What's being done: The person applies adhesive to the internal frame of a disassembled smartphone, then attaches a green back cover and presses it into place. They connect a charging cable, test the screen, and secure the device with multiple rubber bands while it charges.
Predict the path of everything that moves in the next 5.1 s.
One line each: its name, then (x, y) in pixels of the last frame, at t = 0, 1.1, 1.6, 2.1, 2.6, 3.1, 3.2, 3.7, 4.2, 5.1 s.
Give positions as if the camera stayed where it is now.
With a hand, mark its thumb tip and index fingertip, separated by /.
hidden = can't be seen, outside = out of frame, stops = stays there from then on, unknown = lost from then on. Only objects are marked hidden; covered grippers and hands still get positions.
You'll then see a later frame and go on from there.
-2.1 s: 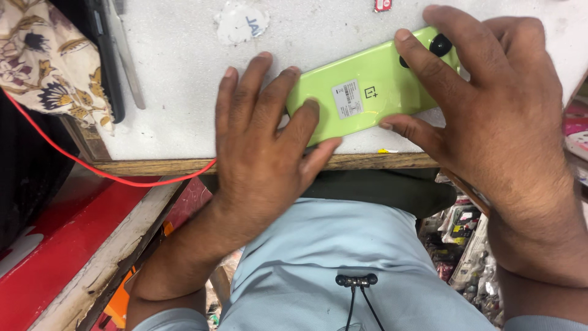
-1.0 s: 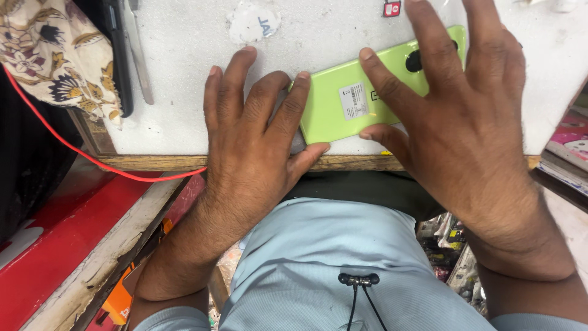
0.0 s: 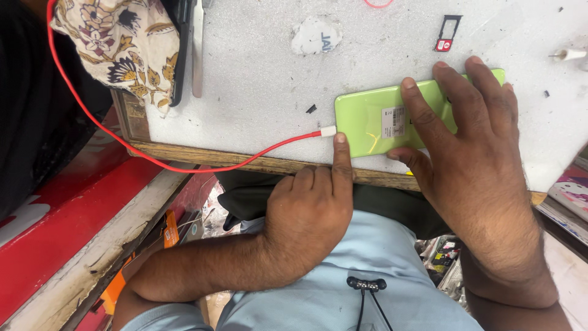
green smartphone: (409, 114) (409, 114) (409, 114) (409, 114) (404, 117) (414, 126) (431, 139) (462, 126) (443, 129) (435, 140)
SIM tray with red card: (447, 33) (447, 33) (447, 33) (447, 33) (447, 33) (447, 33) (447, 33) (447, 33) (471, 53) (517, 93)
left hand: (332, 185)/(339, 136) (340, 119)/(343, 99) (357, 163)/(371, 84) (373, 164)/(386, 84) (377, 166)/(391, 88) (391, 143)/(401, 102) (401, 157)/(417, 133) (431, 170)/(464, 148) (421, 45)/(437, 35) (499, 89)/(502, 80)
right hand: (392, 158)/(403, 91) (396, 157)/(404, 90) (389, 159)/(400, 91) (413, 168)/(447, 113) (413, 173)/(444, 129) (454, 176)/(479, 142) (478, 194)/(506, 151) (487, 141)/(512, 100) (488, 139)/(512, 94) (481, 143)/(494, 95)

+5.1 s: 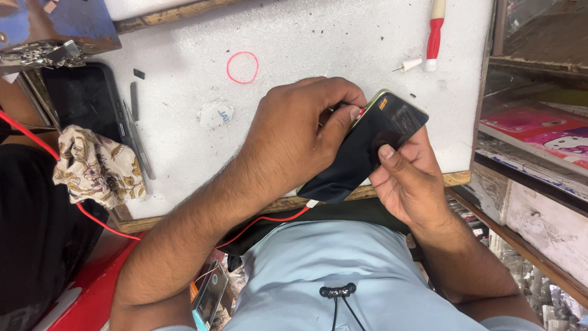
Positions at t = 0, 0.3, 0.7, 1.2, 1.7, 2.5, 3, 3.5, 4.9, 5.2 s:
green smartphone: (365, 149) (369, 145) (374, 141) (358, 143) (350, 147) (338, 141) (339, 136) (340, 136) (322, 156) (315, 162)
floral cloth: (96, 168) (96, 168) (96, 168) (96, 168) (96, 168) (215, 131) hidden hidden hidden hidden
left hand: (355, 110)/(358, 102) (356, 102)/(362, 87) (347, 127)/(352, 97) (330, 169)/(325, 118) (320, 174)/(310, 129) (192, 139)/(184, 121) (312, 198)/(290, 131) (302, 194)/(295, 136) (296, 178)/(300, 143) (285, 189)/(291, 153)
right hand: (383, 147)/(386, 102) (380, 146)/(386, 103) (385, 146)/(390, 103) (387, 155)/(374, 119) (381, 157)/(357, 122) (376, 150)/(353, 119) (380, 145)/(358, 112) (380, 141)/(356, 109) (352, 178)/(337, 147) (341, 185)/(328, 156)

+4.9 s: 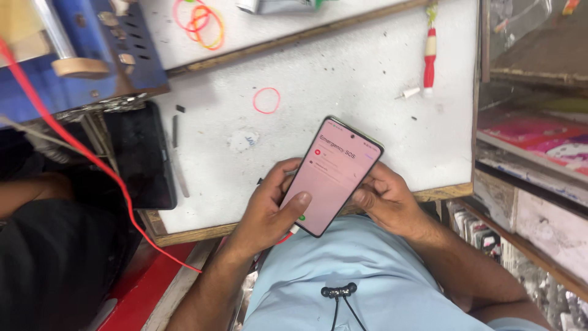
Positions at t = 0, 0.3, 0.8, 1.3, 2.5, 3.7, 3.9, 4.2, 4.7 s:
green smartphone: (331, 175) (323, 182) (199, 186) (285, 182) (303, 211) (301, 227) (309, 246) (307, 242) (308, 226)
pink rubber band: (266, 100) (266, 100) (266, 100) hidden (338, 166) (340, 178) (334, 173) (338, 177) (348, 181)
left hand: (309, 196)/(311, 164) (300, 206)/(304, 174) (196, 198)/(196, 163) (269, 192)/(278, 162) (288, 219)/(300, 185) (296, 229)/(313, 172) (310, 240)/(339, 186) (310, 234)/(326, 181) (303, 218)/(314, 191)
right hand: (359, 194)/(345, 166) (350, 201)/(337, 175) (268, 126)/(265, 111) (306, 166)/(295, 160) (361, 182)/(353, 190) (346, 154)/(336, 139) (364, 155)/(334, 145) (395, 137)/(349, 153) (415, 166)/(395, 158)

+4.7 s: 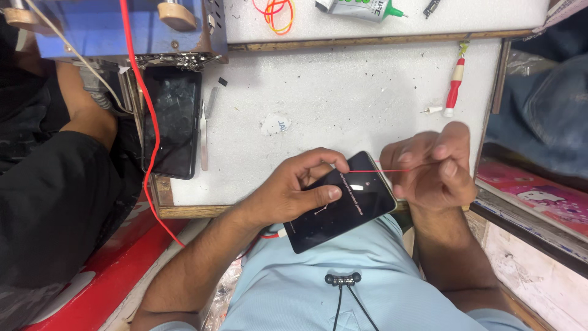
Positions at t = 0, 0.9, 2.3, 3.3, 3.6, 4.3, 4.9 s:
green smartphone: (338, 202) (311, 142) (314, 117) (312, 113) (301, 102) (333, 101) (371, 87)
red charging cable: (146, 187) (146, 187) (146, 187) (146, 187) (146, 187) (146, 187) (127, 183)
pink rubber band: (377, 171) (313, 119) (319, 108) (313, 99) (301, 85) (333, 85) (384, 69)
left hand: (336, 194)/(347, 173) (305, 142)/(292, 121) (306, 135)/(289, 104) (304, 125)/(306, 104) (296, 116)/(289, 96) (309, 118)/(315, 93) (328, 163)/(324, 149)
right hand: (445, 161)/(430, 152) (382, 151)/(367, 152) (320, 185)/(335, 165) (332, 187)/(354, 165) (350, 193)/(357, 160) (361, 146)/(354, 112) (375, 135)/(370, 112)

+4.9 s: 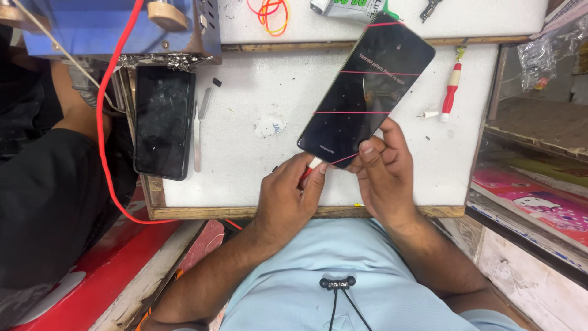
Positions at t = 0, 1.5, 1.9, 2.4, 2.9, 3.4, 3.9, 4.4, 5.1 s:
green smartphone: (366, 92) (319, 159) (243, 164) (247, 168) (260, 168) (262, 173) (273, 172) (295, 179) (312, 186)
red charging cable: (112, 193) (107, 126) stops
pink rubber band: (379, 74) (321, 145) (236, 144) (241, 153) (257, 154) (259, 156) (272, 157) (295, 169) (310, 184)
yellow rubber band: hidden hidden hidden hidden hidden (351, 17) (376, 90) (338, 164) (345, 159)
orange rubber band: (274, 17) (274, 17) (274, 17) (265, 13) (295, 19) (329, 26) (268, 82) stops
orange rubber band: (269, 9) (269, 9) (269, 9) (262, 8) (298, 22) (343, 40) (311, 89) stops
left hand: (322, 169)/(317, 154) (292, 168)/(299, 134) (220, 172)/(235, 132) (225, 189)/(243, 134) (232, 192)/(269, 131) (225, 194)/(288, 149) (257, 203)/(297, 142) (261, 208)/(324, 173) (307, 201)/(310, 173)
right hand: (369, 140)/(365, 117) (345, 192)/(330, 169) (338, 122)/(332, 105) (286, 31)/(284, 28) outside/(355, 8) (393, 35)/(396, 42) (393, 93)/(390, 92) (346, 152)/(337, 158) (339, 198)/(338, 130)

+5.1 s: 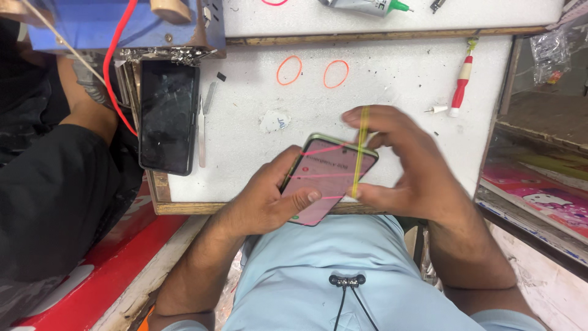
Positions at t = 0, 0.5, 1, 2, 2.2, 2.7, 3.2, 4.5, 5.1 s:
green smartphone: (323, 179) (292, 142) (328, 164) (373, 120) (368, 120) (391, 129) (390, 126) (370, 119) (395, 126)
pink rubber band: (322, 177) (290, 127) (326, 163) (373, 111) (367, 110) (393, 118) (390, 117) (372, 108) (415, 112)
yellow rubber band: (360, 152) (309, 106) (352, 129) (305, 147) (315, 151) (325, 140) (333, 143) (360, 131) (376, 136)
left hand: (319, 194)/(321, 166) (287, 153)/(290, 108) (271, 161)/(309, 135) (305, 171)/(298, 173) (326, 177)/(312, 174) (327, 157)/(321, 160) (326, 183)/(319, 151) (354, 200)/(337, 151) (341, 186)/(329, 180)
right hand: (353, 192)/(354, 122) (349, 170)/(329, 163) (346, 187)/(329, 170) (374, 145)/(361, 108) (365, 151)/(352, 117) (434, 140)/(363, 112) (401, 155)/(367, 103) (394, 126)/(374, 83) (405, 116)/(421, 81)

